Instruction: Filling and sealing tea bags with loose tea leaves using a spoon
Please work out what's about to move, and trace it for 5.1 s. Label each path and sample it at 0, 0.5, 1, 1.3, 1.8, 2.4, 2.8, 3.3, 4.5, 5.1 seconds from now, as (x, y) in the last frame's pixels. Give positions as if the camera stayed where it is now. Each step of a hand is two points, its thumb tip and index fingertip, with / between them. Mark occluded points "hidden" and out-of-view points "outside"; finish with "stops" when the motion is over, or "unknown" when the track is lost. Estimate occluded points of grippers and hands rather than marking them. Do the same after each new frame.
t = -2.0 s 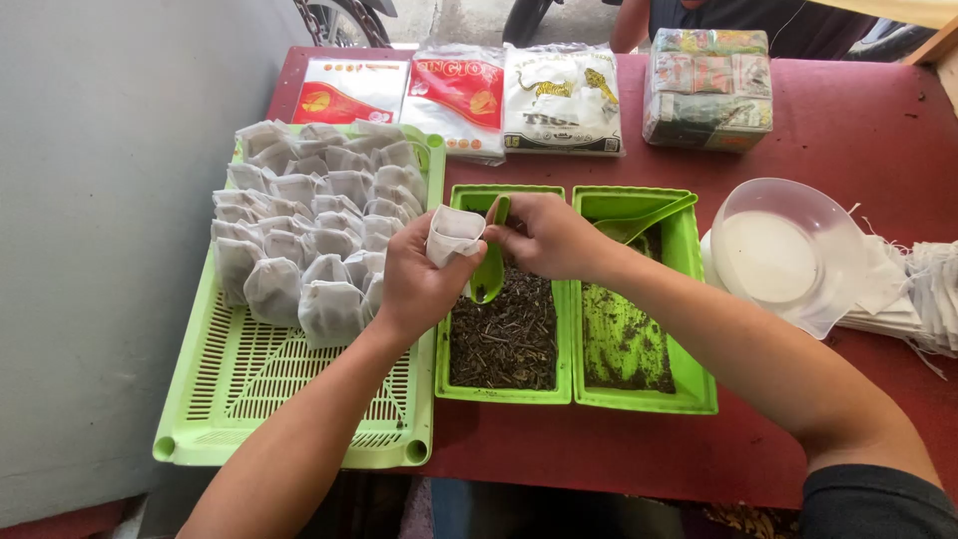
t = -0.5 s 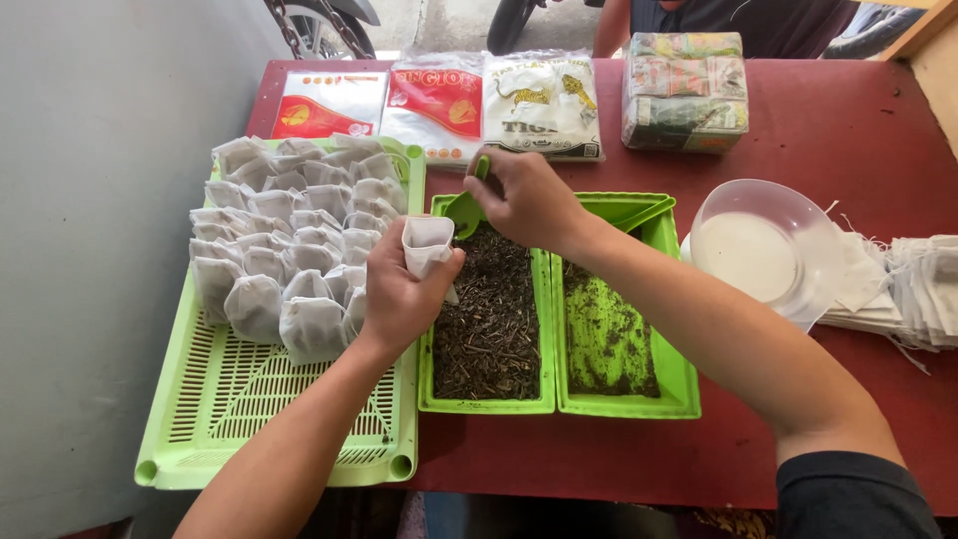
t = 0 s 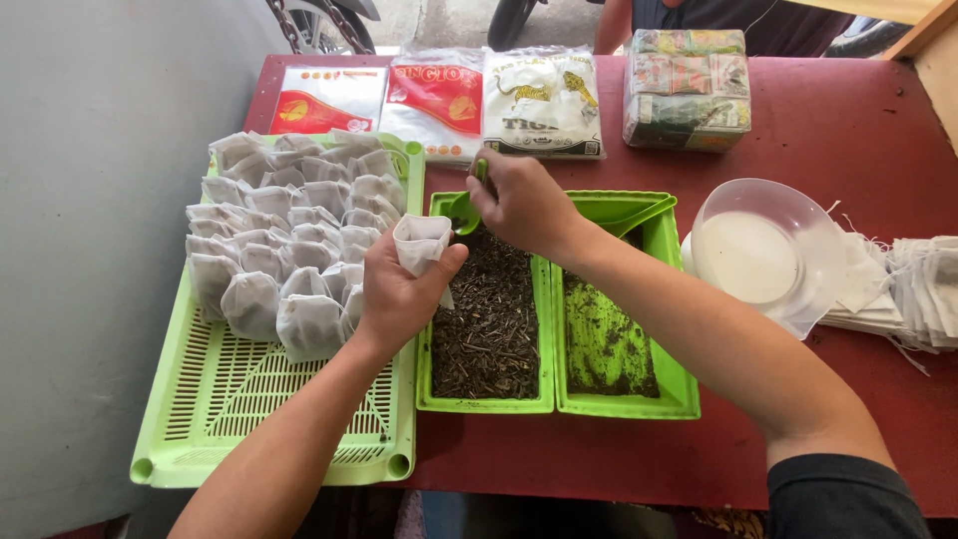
white tea bag: (422, 246) (421, 247) (425, 248) (427, 248) (430, 248) (429, 248) (424, 248) (420, 251) (457, 231) (481, 258)
green plastic spoon: (470, 204) (480, 207) (503, 225) (504, 232) (505, 231) (495, 235) (514, 215) (519, 219) (553, 206) (547, 196)
left hand: (460, 246)/(444, 251) (459, 246)/(445, 244) (462, 246)/(451, 242) (463, 242)/(460, 244) (460, 241)/(461, 241) (463, 243)/(459, 242) (457, 244)/(453, 240) (453, 247)/(442, 252) (480, 236)/(473, 237) (498, 267)/(492, 249)
right hand: (469, 182)/(473, 195) (485, 194)/(484, 192) (509, 239)/(506, 232) (508, 236)/(505, 232) (502, 225)/(513, 227) (487, 224)/(506, 241) (510, 203)/(516, 219) (522, 193)/(521, 207) (565, 167)/(556, 181) (563, 161)/(554, 173)

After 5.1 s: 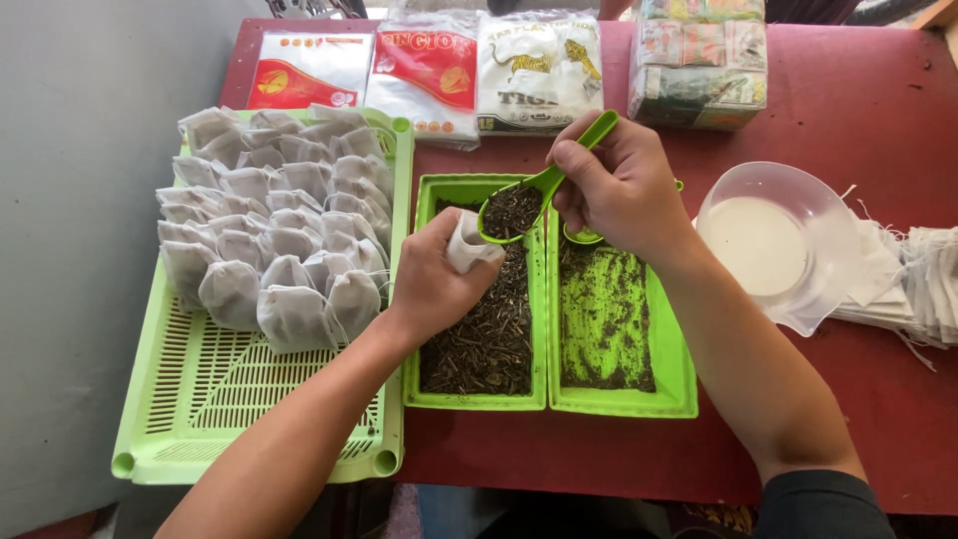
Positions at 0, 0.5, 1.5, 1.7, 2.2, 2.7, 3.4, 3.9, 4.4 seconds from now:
green plastic spoon: (543, 183) (526, 196) (511, 215) (510, 218) (499, 233) (490, 231) (491, 235) (500, 234) (512, 224)
left hand: (490, 257)/(484, 238) (505, 266)/(491, 256) (509, 265)/(494, 250) (508, 267)/(496, 247) (511, 264)/(503, 245) (499, 254)/(491, 234) (508, 270)/(492, 251) (502, 269)/(496, 257) (496, 245)/(490, 241)
right hand: (561, 145)/(552, 158) (537, 166)/(529, 177) (518, 206)/(502, 207) (514, 211)/(494, 203) (500, 233)/(480, 224) (499, 238)/(486, 234) (501, 239)/(486, 231) (511, 230)/(499, 223) (520, 228)/(505, 218)

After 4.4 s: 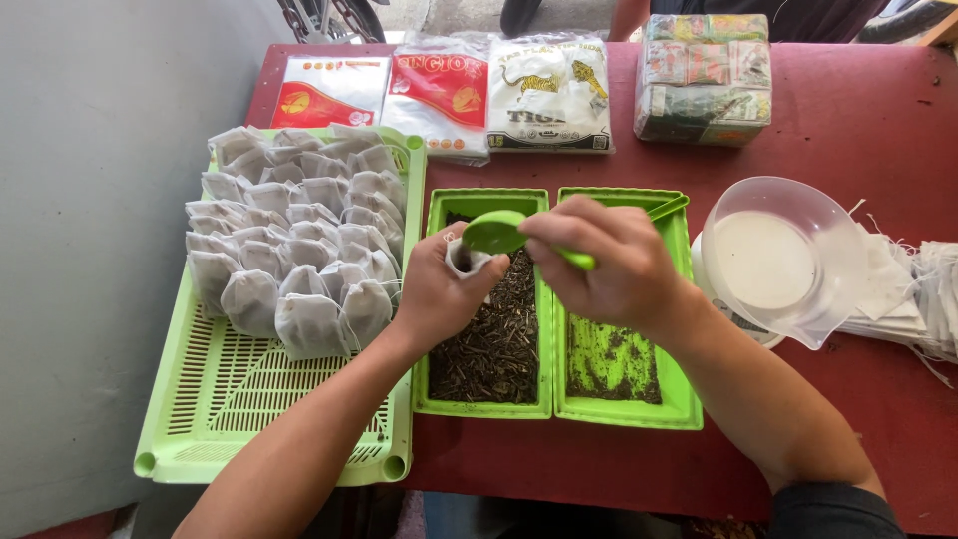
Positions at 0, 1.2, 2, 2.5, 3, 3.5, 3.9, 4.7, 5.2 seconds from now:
white tea bag: (465, 260) (427, 236) (444, 244) (444, 244) (442, 242) (442, 240) (431, 236) (401, 225) (420, 227)
green plastic spoon: (519, 237) (504, 279) (510, 233) (509, 230) (509, 236) (505, 232) (521, 228) stops
left hand: (505, 258)/(500, 253) (475, 226)/(456, 233) (485, 239)/(476, 242) (487, 237)/(478, 238) (487, 234)/(478, 240) (487, 236)/(473, 238) (478, 222)/(467, 232) (437, 202)/(435, 211) (458, 213)/(452, 220)
right hand: (527, 241)/(513, 231) (507, 261)/(498, 272) (518, 233)/(519, 230) (507, 232)/(522, 240) (506, 230)/(513, 249) (502, 224)/(518, 246) (520, 204)/(523, 226) (527, 201)/(528, 219) (527, 197)/(526, 217)

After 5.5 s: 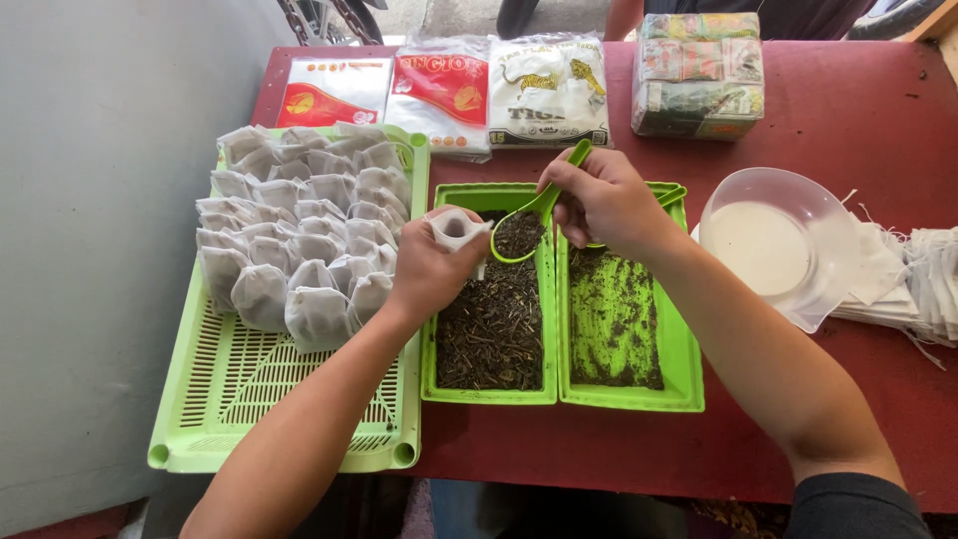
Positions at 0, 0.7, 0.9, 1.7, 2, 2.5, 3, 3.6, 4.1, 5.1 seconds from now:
white tea bag: (457, 232) (501, 271) (502, 270) (504, 262) (502, 259) (509, 256) (496, 253) (493, 254) (488, 258) (502, 253)
green plastic spoon: (539, 205) (539, 207) (543, 205) (532, 217) (531, 218) (536, 209) (515, 228) (511, 234) (505, 246) (528, 233)
left hand: (494, 236)/(484, 233) (527, 289)/(519, 271) (529, 284)/(521, 260) (532, 287)/(523, 230) (533, 281)/(521, 223) (538, 285)/(494, 199) (520, 268)/(503, 227) (525, 272)/(518, 235) (519, 266)/(522, 235) (534, 279)/(521, 208)
right hand: (551, 167)/(539, 189) (561, 171)/(546, 191) (563, 170)/(547, 191) (537, 202)/(526, 214) (524, 224)/(509, 221) (532, 216)/(521, 209) (513, 228)/(503, 215) (519, 240)/(510, 235) (511, 251)/(502, 247) (522, 232)/(510, 230)

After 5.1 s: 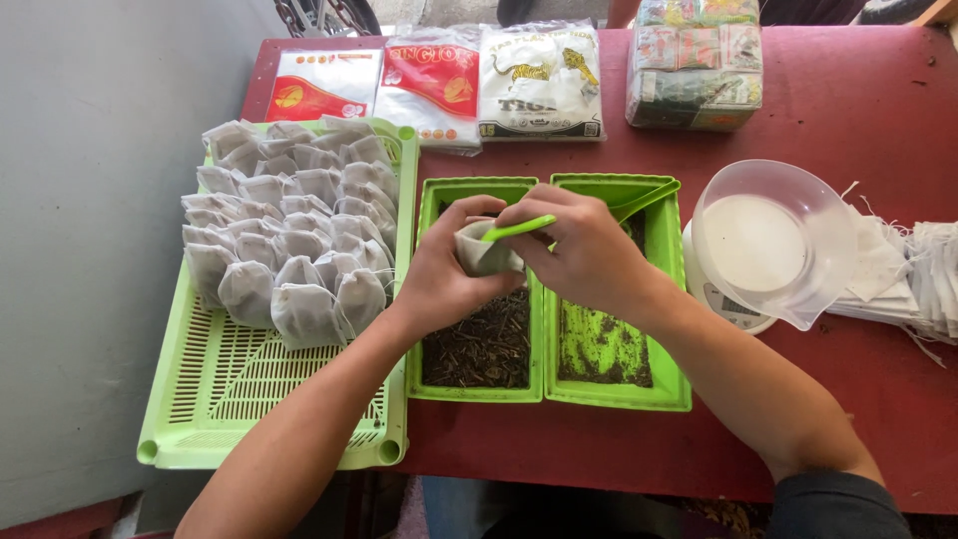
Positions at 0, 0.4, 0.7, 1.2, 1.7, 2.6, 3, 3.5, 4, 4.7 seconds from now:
white tea bag: (486, 252) (494, 256) (492, 259) (490, 258) (487, 243) (474, 235) (471, 232) (460, 227) (471, 231) (492, 233)
green plastic spoon: (512, 231) (505, 232) (510, 247) (511, 241) (539, 198) (534, 211) (524, 208) (530, 200) stops
left hand: (519, 278)/(505, 205) (520, 290)/(513, 271) (525, 289)/(505, 285) (522, 284)/(510, 272) (506, 264)/(502, 243) (489, 249)/(490, 225) (492, 241)/(486, 231) (490, 239)/(486, 233) (493, 231)/(494, 244) (517, 269)/(508, 269)
right hand: (505, 230)/(492, 228) (512, 226)/(503, 221) (513, 244)/(493, 235) (519, 243)/(511, 242) (550, 196)/(545, 189) (542, 209)/(541, 208) (539, 205)/(537, 176) (509, 262)/(507, 251) (502, 253)/(497, 240) (511, 248)/(513, 229)

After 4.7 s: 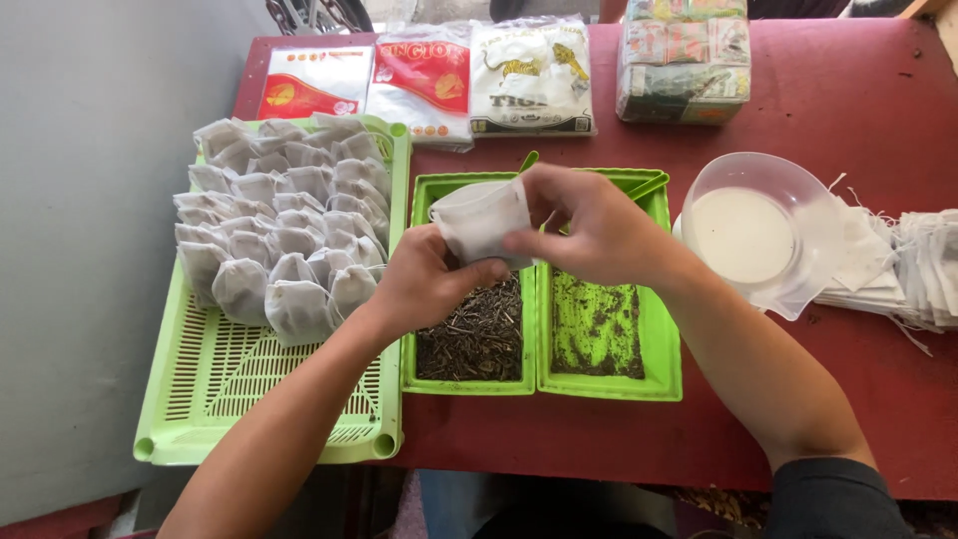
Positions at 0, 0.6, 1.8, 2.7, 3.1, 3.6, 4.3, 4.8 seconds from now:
white tea bag: (484, 223) (596, 239) (776, 182) (755, 189) (776, 194) (745, 191) stops
left hand: (509, 259)/(501, 259) (608, 238)/(605, 246) (760, 169)/(762, 167) (752, 151)/(757, 140) (761, 154)/(777, 147) (730, 164)/(746, 141) (752, 209)/(800, 139) (552, 265)/(567, 193)
right hand: (502, 237)/(504, 219) (614, 225)/(614, 225) (790, 174)/(799, 161) (789, 164)/(788, 160) (828, 171)/(819, 177) (780, 167)/(783, 145) (775, 174)/(777, 150) (575, 287)/(570, 257)

